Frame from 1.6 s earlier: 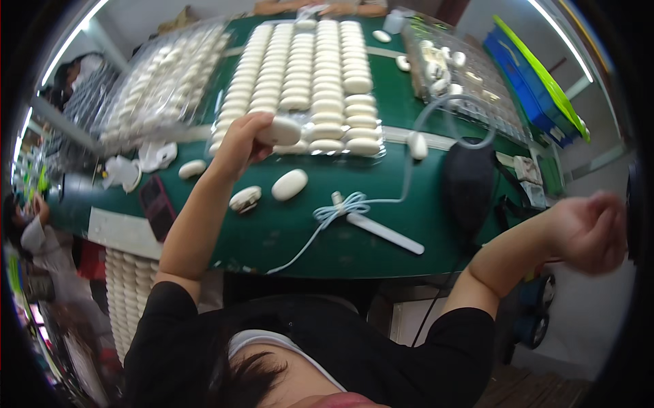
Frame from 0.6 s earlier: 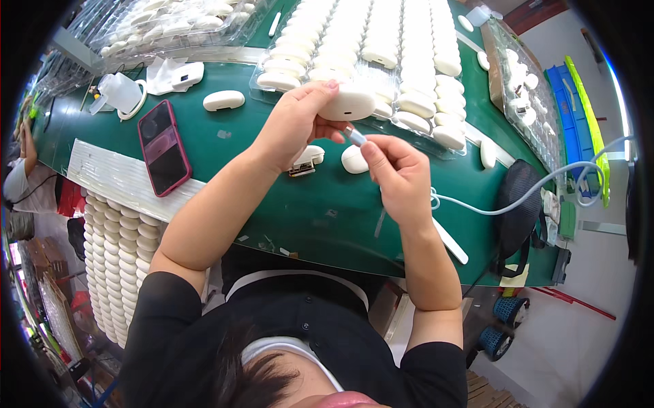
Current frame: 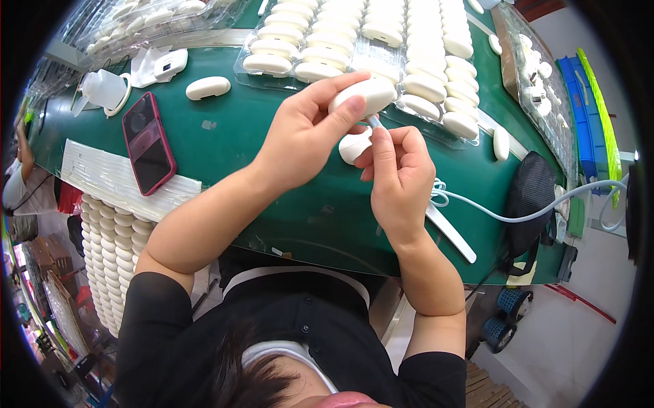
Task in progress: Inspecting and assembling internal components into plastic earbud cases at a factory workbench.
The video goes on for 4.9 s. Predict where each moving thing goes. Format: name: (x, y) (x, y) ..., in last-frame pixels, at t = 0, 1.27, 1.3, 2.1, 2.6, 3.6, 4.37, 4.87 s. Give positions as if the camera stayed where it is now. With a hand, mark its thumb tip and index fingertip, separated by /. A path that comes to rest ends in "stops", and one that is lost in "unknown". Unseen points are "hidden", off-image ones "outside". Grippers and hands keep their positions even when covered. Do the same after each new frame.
white earbud case: (366, 97) (366, 110) (366, 110) (359, 118) (292, 56) (272, 46) (211, 17) (214, 16)
light blue charging cable: (437, 194) (432, 190) (432, 191) (432, 191) (414, 197) stops
left hand: (349, 94)/(365, 80) (347, 91)/(367, 88) (347, 91)/(368, 89) (375, 121)/(377, 102) (282, 22)/(304, 46) (266, 12)/(292, 46) outside/(226, 11) outside/(226, 10)
right hand: (375, 132)/(374, 143) (354, 159)/(337, 154) (348, 162)/(336, 154) (360, 145)/(344, 171) (313, 209)/(332, 218) (311, 220)/(335, 219) (317, 215)/(339, 216) (316, 217)/(339, 217)

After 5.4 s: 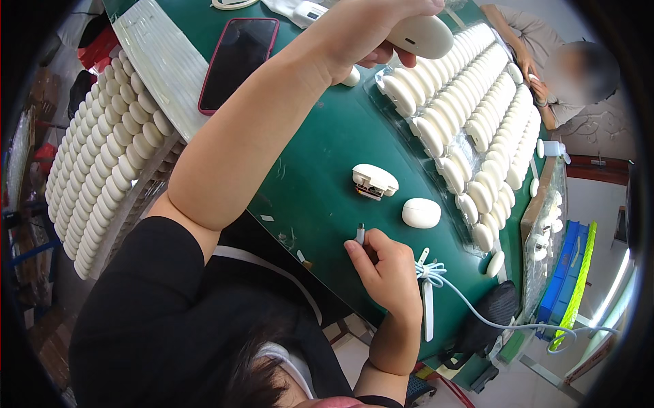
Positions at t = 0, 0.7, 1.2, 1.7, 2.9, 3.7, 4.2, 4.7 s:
white earbud case: (422, 35) (421, 35) (421, 36) (420, 34) (431, 93) (427, 211) (422, 205) (412, 105)
light blue charging cable: (429, 271) (429, 271) (428, 272) (428, 271) (468, 285) stops
left hand: outside/(424, 39) outside/(423, 40) outside/(423, 43) outside/(422, 43) (440, 65)/(432, 71) (445, 245)/(432, 164) (438, 232)/(431, 160) (440, 109)/(413, 74)
right hand: (348, 245)/(365, 254) (348, 245)/(363, 253) (347, 245)/(363, 253) (347, 243)/(363, 252) (422, 213)/(438, 188) (428, 240)/(444, 216) (441, 237)/(455, 210) (423, 231)/(426, 219)

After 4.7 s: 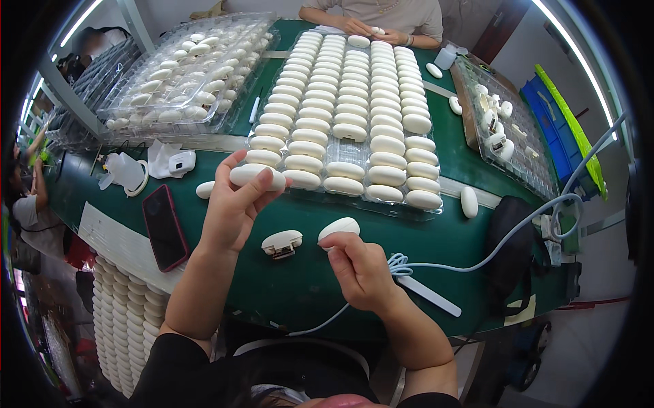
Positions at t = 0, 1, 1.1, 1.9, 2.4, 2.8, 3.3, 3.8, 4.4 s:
white earbud case: (255, 177) (309, 232) (310, 235) (275, 198) (251, 180) (299, 220) (317, 247) (319, 254) (326, 264)
left hand: (262, 167)/(248, 152) (327, 240)/(301, 195) (329, 244)/(303, 197) (291, 195)/(272, 168) (255, 167)/(243, 153) (313, 227)/(290, 179) (337, 265)/(312, 200) (337, 277)/(317, 206) (343, 285)/(328, 217)
right hand: (331, 251)/(324, 242) (349, 244)/(347, 225) (348, 244)/(344, 225) (339, 256)/(339, 248) (313, 313)/(306, 298) (352, 310)/(372, 300) (501, 236)/(434, 291) (506, 243)/(425, 283) (481, 228)/(413, 289)

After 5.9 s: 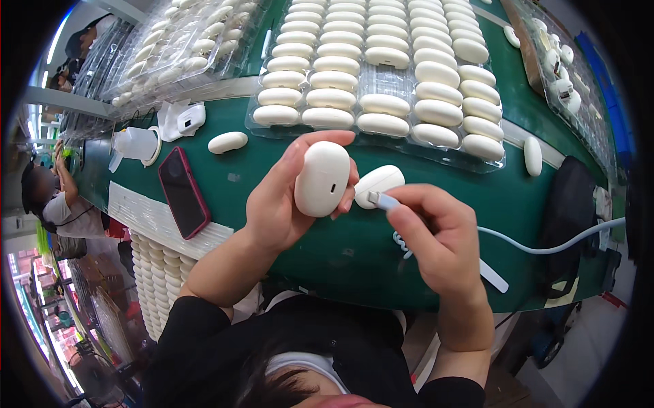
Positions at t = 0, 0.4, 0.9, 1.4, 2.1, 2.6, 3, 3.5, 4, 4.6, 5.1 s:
white earbud case: (322, 178) (338, 189) (336, 193) (331, 187) (333, 188) (336, 216) (272, 125) (297, 118) (297, 120) (298, 122) hidden
light blue charging cable: (405, 243) (452, 226) (447, 226) (447, 224) (447, 226) (457, 227) (416, 247) (431, 236) stops
left hand: (292, 146)/(344, 127) (317, 159)/(357, 151) (319, 170)/(350, 152) (315, 156)/(347, 150) (316, 156)/(351, 152) (357, 210)/(365, 186) (236, 101)/(267, 98) (273, 108)/(274, 96) unknown
right hand: (385, 217)/(380, 208) (363, 215)/(374, 217) (342, 228)/(358, 216) (335, 240)/(352, 211) (336, 236)/(356, 219) (370, 210)/(368, 230) (414, 180)/(410, 220) (320, 292)/(339, 277) (322, 284)/(333, 253) (320, 280)/(335, 254) unknown

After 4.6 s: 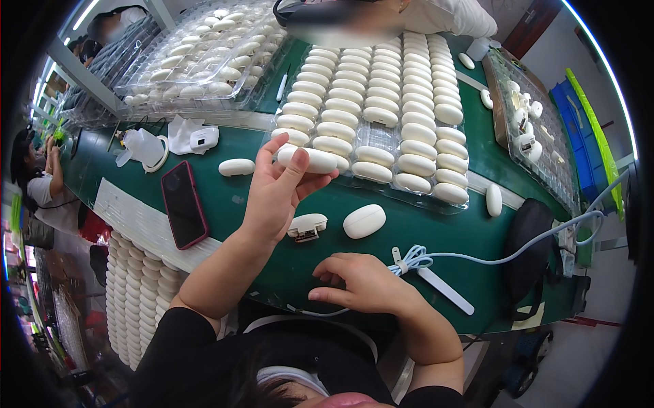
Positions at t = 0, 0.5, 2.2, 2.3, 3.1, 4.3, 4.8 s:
white earbud case: (309, 160) hidden (345, 261) (348, 264) (353, 276) (351, 279) (346, 269)

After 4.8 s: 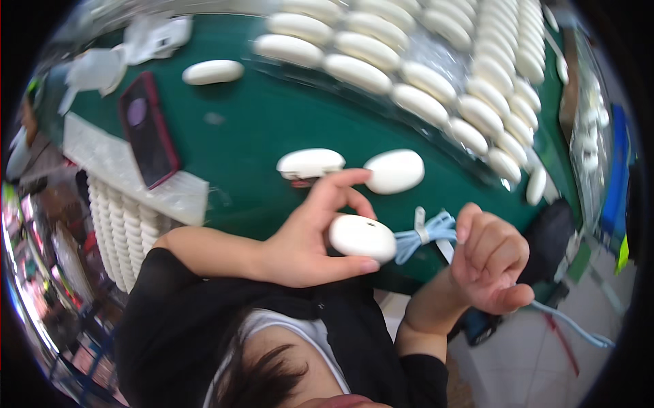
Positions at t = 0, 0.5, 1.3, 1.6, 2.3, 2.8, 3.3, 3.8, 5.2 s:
white earbud case: (362, 238) (378, 184) (378, 50) (372, 49) (364, 53) (364, 55) (363, 57) (364, 61) (324, 90)
left hand: (368, 270)/(368, 172) (392, 212)/(374, 124) (393, 46)/(349, 15) (380, 39)/(346, 16) (371, 30)/(342, 14) (370, 35)/(341, 15) (372, 39)/(342, 14) (373, 46)/(339, 16) (303, 30)/(394, 77)
right hand: (530, 311)/(485, 276) (505, 252)/(475, 251) (448, 203)/(440, 216) (437, 199)/(427, 207) (418, 195)/(417, 205) (407, 196)/(409, 206) (401, 198)/(406, 205) (398, 198)/(404, 206) (395, 205)/(402, 213)

